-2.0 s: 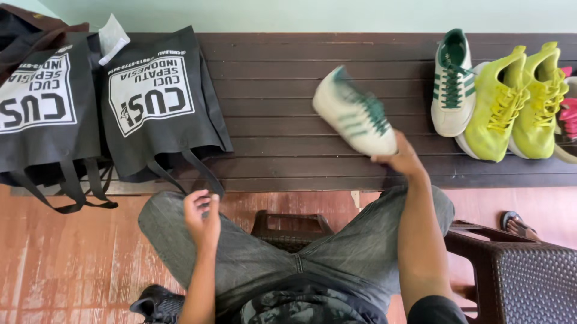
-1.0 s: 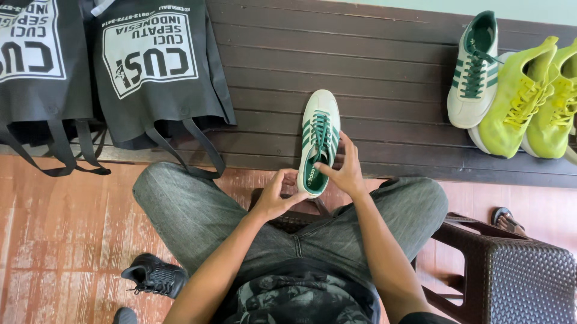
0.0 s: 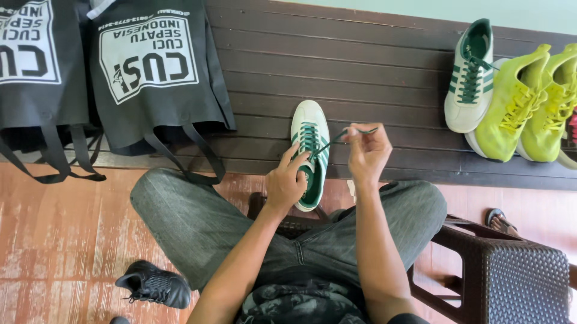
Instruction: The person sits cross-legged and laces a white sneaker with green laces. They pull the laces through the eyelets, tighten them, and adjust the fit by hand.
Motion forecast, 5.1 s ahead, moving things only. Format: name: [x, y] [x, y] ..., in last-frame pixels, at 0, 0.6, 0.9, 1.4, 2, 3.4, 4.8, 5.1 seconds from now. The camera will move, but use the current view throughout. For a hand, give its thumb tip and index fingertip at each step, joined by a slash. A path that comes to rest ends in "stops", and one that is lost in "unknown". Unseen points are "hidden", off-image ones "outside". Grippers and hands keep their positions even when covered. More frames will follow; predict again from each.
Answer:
left hand: [294, 172]/[309, 157] [304, 161]/[301, 161] [296, 164]/[297, 176] [304, 195]/[313, 205] [298, 166]/[305, 154] [295, 146]/[294, 149] [287, 136]/[280, 141] [260, 122]/[249, 113]
right hand: [351, 127]/[353, 127] [313, 173]/[317, 165] [309, 203]/[319, 194] [322, 160]/[323, 152] [329, 151]/[339, 162] [313, 175]/[320, 158] stops

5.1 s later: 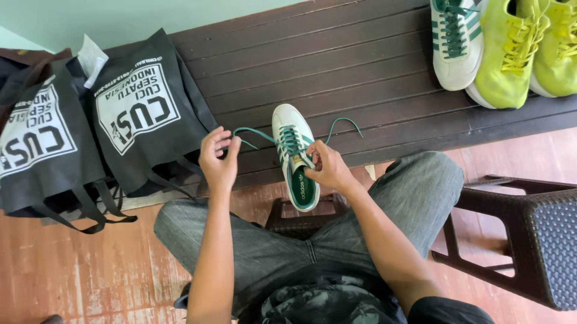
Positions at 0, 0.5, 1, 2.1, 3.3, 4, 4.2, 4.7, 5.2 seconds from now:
green shoelace: [289, 140] [290, 140] [287, 140] [320, 142] [282, 139] [292, 148] [288, 147] [287, 136] [287, 140]
left hand: [237, 139]/[226, 134] [292, 166]/[284, 150] [287, 170]/[281, 156] [284, 165]/[280, 153] [233, 119]/[216, 144] [349, 259]/[336, 261] [340, 272]/[337, 271] [290, 160]/[281, 148] [282, 157]/[277, 151]
right hand: [306, 172]/[311, 155] [299, 158]/[302, 154] [296, 161]/[299, 152] [440, 105]/[439, 127] [310, 163]/[317, 159] [302, 152]/[317, 160] [296, 188]/[321, 196] [298, 149]/[297, 140] [303, 128]/[303, 129]

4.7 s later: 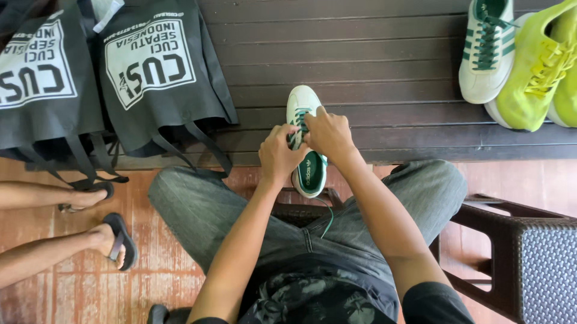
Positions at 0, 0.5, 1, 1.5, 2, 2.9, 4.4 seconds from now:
green shoelace: [302, 121] [304, 125] [312, 120] [319, 126] [313, 123] [305, 120] [303, 124]
left hand: [305, 145]/[297, 131] [295, 141]/[292, 134] [310, 139]/[301, 130] [305, 136]/[304, 134] [310, 138]/[302, 132] [209, 120]/[204, 135] [299, 140]/[296, 127]
right hand: [312, 136]/[312, 127] [324, 115]/[322, 116] [434, 60]/[445, 85] [323, 149]/[322, 141] [322, 176]/[322, 176] [321, 156]/[326, 149] [309, 128]/[308, 126]

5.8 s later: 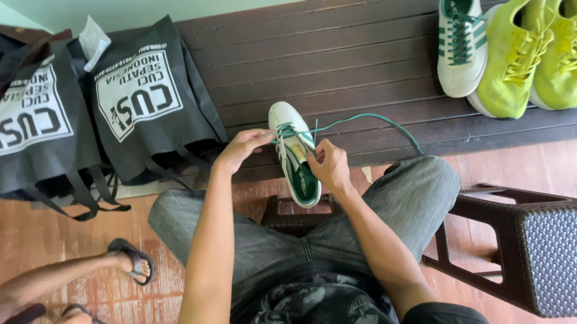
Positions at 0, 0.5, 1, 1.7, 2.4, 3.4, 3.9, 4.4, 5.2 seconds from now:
green shoelace: [290, 132] [280, 134] [287, 136] [289, 155] [287, 133] [335, 118] [300, 134] [292, 135] [284, 134]
left hand: [275, 134]/[277, 133] [193, 115]/[184, 142] [304, 246]/[280, 254] [302, 223]/[300, 224] [285, 146]/[281, 138] [285, 142]/[283, 137] [282, 136]/[277, 141] [258, 133]/[254, 145] [222, 160]/[200, 132]
right hand: [310, 156]/[318, 156] [310, 156]/[317, 156] [300, 139]/[307, 121] [317, 160]/[321, 165] [296, 125]/[297, 129] [470, 29]/[460, 61] [297, 152]/[303, 149] [307, 152]/[311, 144] [297, 155]/[302, 146]

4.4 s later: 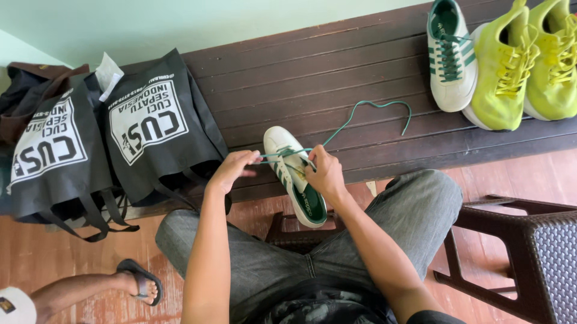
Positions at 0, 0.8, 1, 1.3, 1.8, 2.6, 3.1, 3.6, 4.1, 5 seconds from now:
green shoelace: [294, 152] [285, 151] [290, 147] [291, 147] [289, 147] [288, 147] [285, 166] [284, 156] [291, 144] [325, 134]
left hand: [260, 151]/[257, 163] [226, 178]/[205, 152] [253, 173]/[253, 168] [272, 157]/[278, 143] [271, 157]/[269, 154] [262, 157]/[261, 145] [281, 207]/[279, 215] [282, 154]/[284, 144] stops
right hand: [309, 168]/[312, 160] [298, 171]/[304, 162] [299, 172]/[305, 161] [298, 172]/[304, 161] [298, 172]/[302, 160] [305, 153]/[307, 146] [296, 217]/[293, 215] [292, 153]/[291, 146] [302, 134]/[302, 137] [437, 87]/[426, 102]

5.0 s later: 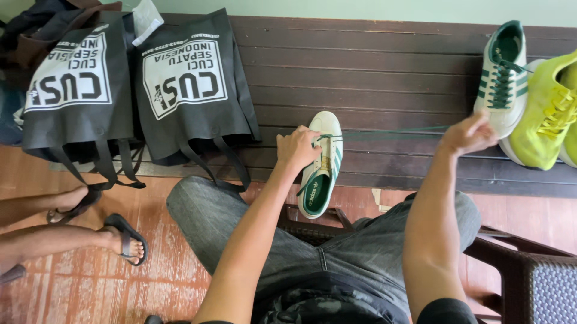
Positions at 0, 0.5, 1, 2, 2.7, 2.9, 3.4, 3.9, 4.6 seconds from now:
green shoelace: [361, 134] [364, 138] [363, 142] [370, 143] [366, 142] [363, 142] [357, 141] [351, 140] [320, 124]
left hand: [319, 146]/[319, 135] [320, 138]/[318, 140] [320, 143]/[318, 141] [328, 118]/[322, 115] [328, 112]/[314, 104] [321, 137]/[312, 133] [308, 127]/[291, 107] [305, 121]/[305, 120] [226, 46]/[229, 55]
right hand: [489, 113]/[472, 126] [411, 131]/[422, 112] [324, 164]/[335, 151] [326, 164]/[332, 154] stops

